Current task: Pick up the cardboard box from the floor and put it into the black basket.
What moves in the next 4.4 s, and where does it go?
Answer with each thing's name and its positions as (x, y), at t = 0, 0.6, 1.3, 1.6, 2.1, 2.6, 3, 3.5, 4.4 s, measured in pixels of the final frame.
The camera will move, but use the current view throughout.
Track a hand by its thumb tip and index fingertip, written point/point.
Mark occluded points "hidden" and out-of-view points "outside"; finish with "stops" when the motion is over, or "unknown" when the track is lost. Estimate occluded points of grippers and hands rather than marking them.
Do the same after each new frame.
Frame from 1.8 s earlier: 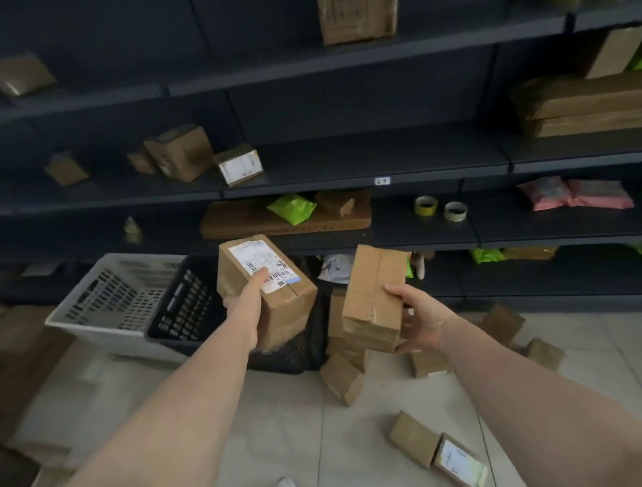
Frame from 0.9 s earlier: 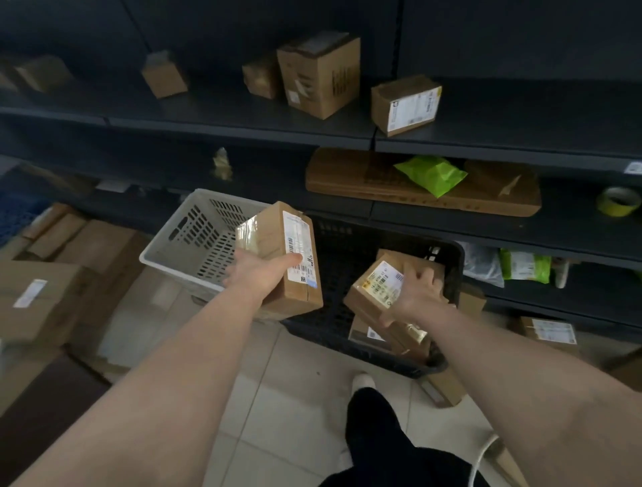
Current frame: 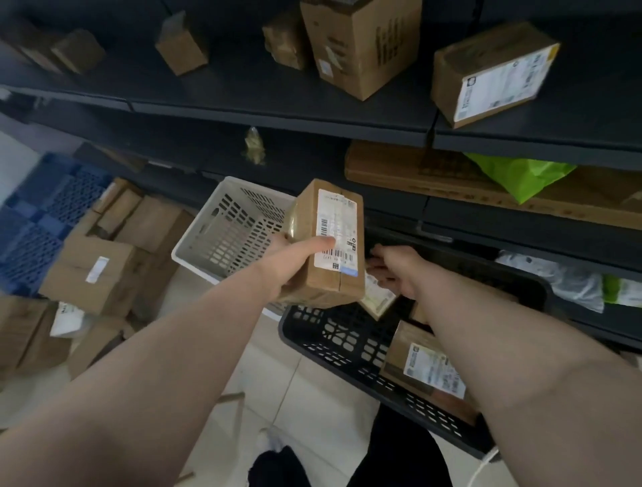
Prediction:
taped cardboard box with blue-marked label: (323, 244) (371, 394) (468, 429) (438, 411) (351, 290) (324, 282) (350, 318) (345, 332) (371, 339)
left hand: (334, 243)/(308, 239) (365, 383)/(336, 332) (427, 467)/(366, 335) (368, 394)/(389, 320) (328, 305)/(343, 283) (332, 289)/(326, 271) (323, 337)/(371, 278) (359, 275)/(372, 246) (348, 360)/(376, 312)
right hand: (372, 250)/(366, 255) (397, 397)/(403, 349) (532, 384)/(510, 368) (478, 374)/(464, 345) (390, 278)/(399, 276) (365, 313)/(360, 304) (425, 341)/(422, 327) (427, 351)/(425, 338) (426, 374)/(423, 368)

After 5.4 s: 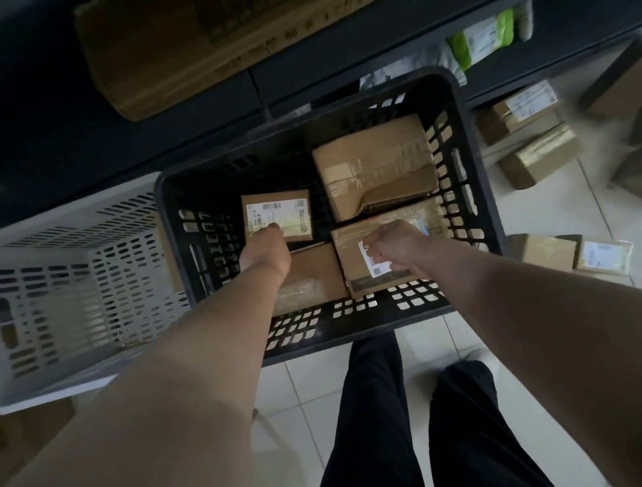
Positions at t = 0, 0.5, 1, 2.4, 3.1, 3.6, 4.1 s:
small plain taped cardboard box: (542, 251) (542, 251) (542, 251) (542, 251) (625, 185) outside hidden
small cardboard box with white label: (604, 256) (604, 256) (604, 256) (604, 256) outside outside hidden
left hand: (272, 248)/(277, 231) (455, 215)/(478, 222) outside (528, 268)/(541, 231) outside/(580, 174) outside unknown
right hand: (373, 246)/(368, 243) (515, 243)/(500, 230) outside (588, 271)/(598, 230) outside outside unknown

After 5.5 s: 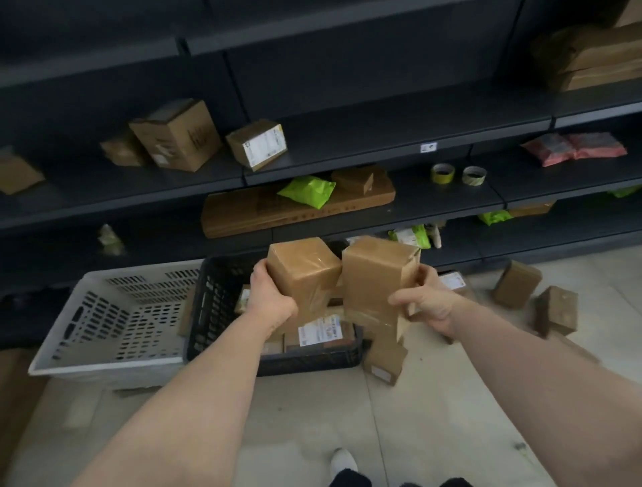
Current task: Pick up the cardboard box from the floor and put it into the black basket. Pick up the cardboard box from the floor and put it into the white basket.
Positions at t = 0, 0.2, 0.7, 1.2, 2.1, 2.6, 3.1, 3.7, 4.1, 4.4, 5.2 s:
small plain taped cardboard box: (303, 279) (277, 277) (241, 300) (240, 308) (254, 330) (254, 330) (254, 330) (254, 330) hidden hidden hidden
small cardboard box with white label: (379, 284) (352, 271) (358, 289) (322, 291) (304, 323) (304, 323) (304, 323) hidden hidden hidden hidden
larger cardboard box with label and handwriting: (374, 297) (374, 297) (374, 297) (374, 297) (374, 297) (374, 297) (374, 297) (374, 297) (374, 297) (370, 293) (425, 313)
left hand: (297, 313)/(270, 260) (275, 310)/(246, 259) (258, 297)/(211, 297) (249, 312)/(210, 289) (274, 291)/(284, 283) (402, 297)/(403, 289) (414, 295)/(406, 287) (398, 281)/(376, 273) (400, 280)/(372, 273) (393, 282)/(364, 275) (417, 317)/(440, 295)
right hand: (388, 303)/(407, 268) (361, 310)/(380, 261) (339, 277)/(372, 282) (314, 296)/(325, 260) (334, 289)/(325, 288) (495, 314)/(490, 317) (488, 301)/(476, 301) (430, 291)/(422, 292) (415, 292)/(407, 291) (413, 299)/(407, 296) (442, 273)/(430, 301)

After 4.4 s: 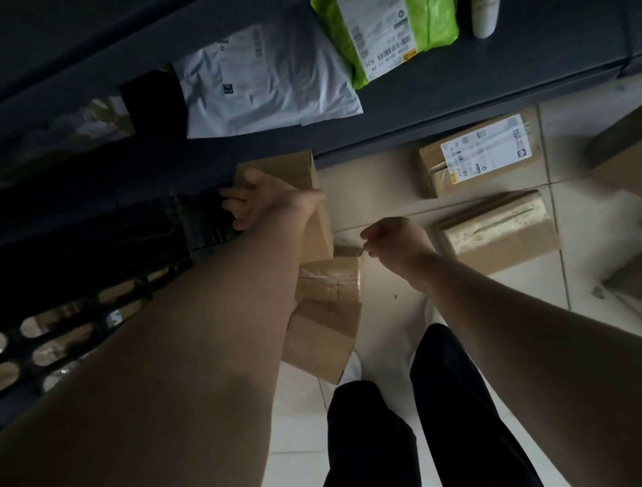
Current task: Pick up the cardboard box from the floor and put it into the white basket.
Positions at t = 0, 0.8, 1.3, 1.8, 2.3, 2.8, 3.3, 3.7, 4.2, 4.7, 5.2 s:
larger cardboard box with label and handwriting: (286, 206) (414, 285) (462, 249) (412, 227) (402, 258) (387, 230) (387, 218) (371, 219) hidden hidden hidden
oblong cardboard box with shiny tape: (497, 233) (497, 233) (497, 233) (497, 233) (497, 233) (497, 233) (501, 251) (505, 272) hidden hidden hidden
left hand: (328, 193)/(251, 179) (363, 343)/(441, 284) (422, 308)/(451, 213) (423, 251)/(395, 241) (402, 297)/(376, 262) (414, 250)/(341, 241) (412, 238)/(345, 229) (407, 242)/(320, 226) unknown
right hand: (375, 244)/(358, 239) (469, 211)/(416, 261) (486, 248)/(449, 253) (463, 246)/(476, 218) (492, 227)/(458, 240) (498, 275)/(513, 257) unknown

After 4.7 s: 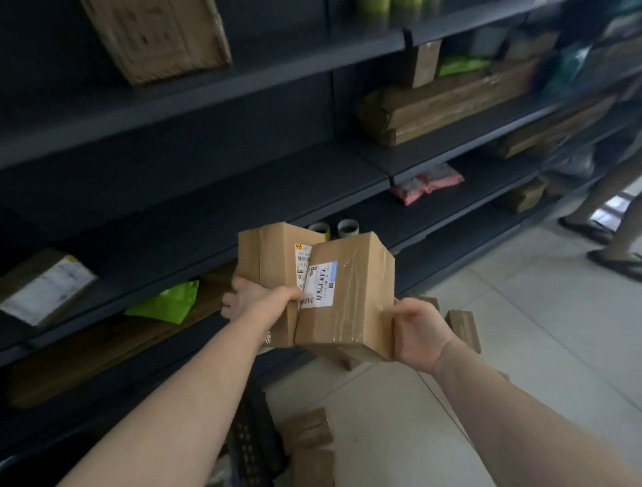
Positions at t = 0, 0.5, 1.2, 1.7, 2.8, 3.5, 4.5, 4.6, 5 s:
larger cardboard box with label and handwriting: (276, 279) (177, 418) outside outside outside outside outside outside hidden
oblong cardboard box with shiny tape: (347, 297) (289, 390) outside outside outside outside outside outside outside
left hand: (305, 293)/(245, 280) (226, 412)/(146, 421) outside outside outside outside outside outside outside
right hand: (377, 309)/(360, 298) (291, 402)/(328, 340) outside outside outside outside outside outside outside

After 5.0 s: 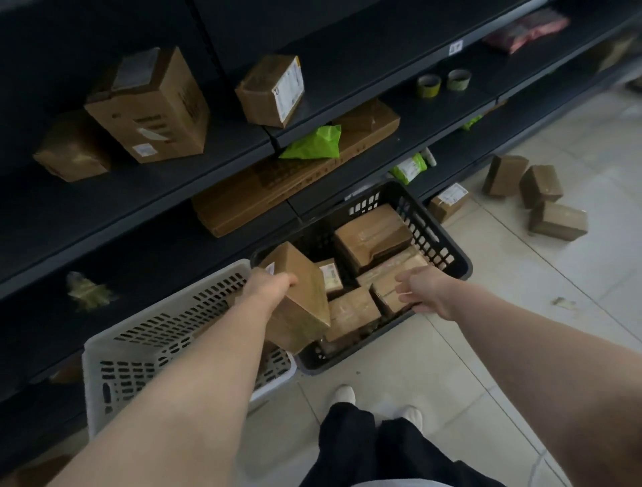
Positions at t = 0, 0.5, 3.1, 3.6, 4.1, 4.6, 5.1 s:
oblong cardboard box with shiny tape: (291, 296) (323, 280) stops
small cardboard box with handwritten numbers: (437, 285) (437, 285) (437, 285) (439, 286) (456, 272) (473, 191) (501, 133)
small cardboard box with taped seam and label: hidden hidden (415, 267) (415, 267) (461, 247) (489, 175) (555, 114)
left hand: (301, 275)/(273, 276) (313, 240)/(323, 232) (459, 268)/(442, 286) (434, 269)/(420, 297) (457, 261)/(431, 285) (481, 183)/(437, 191) (513, 114)/(439, 138)
right hand: (399, 282)/(393, 279) (388, 285)/(384, 278) (472, 238)/(464, 241) (440, 269)/(418, 249) (473, 252)/(473, 234) (504, 177)/(512, 167) (587, 112)/(580, 120)

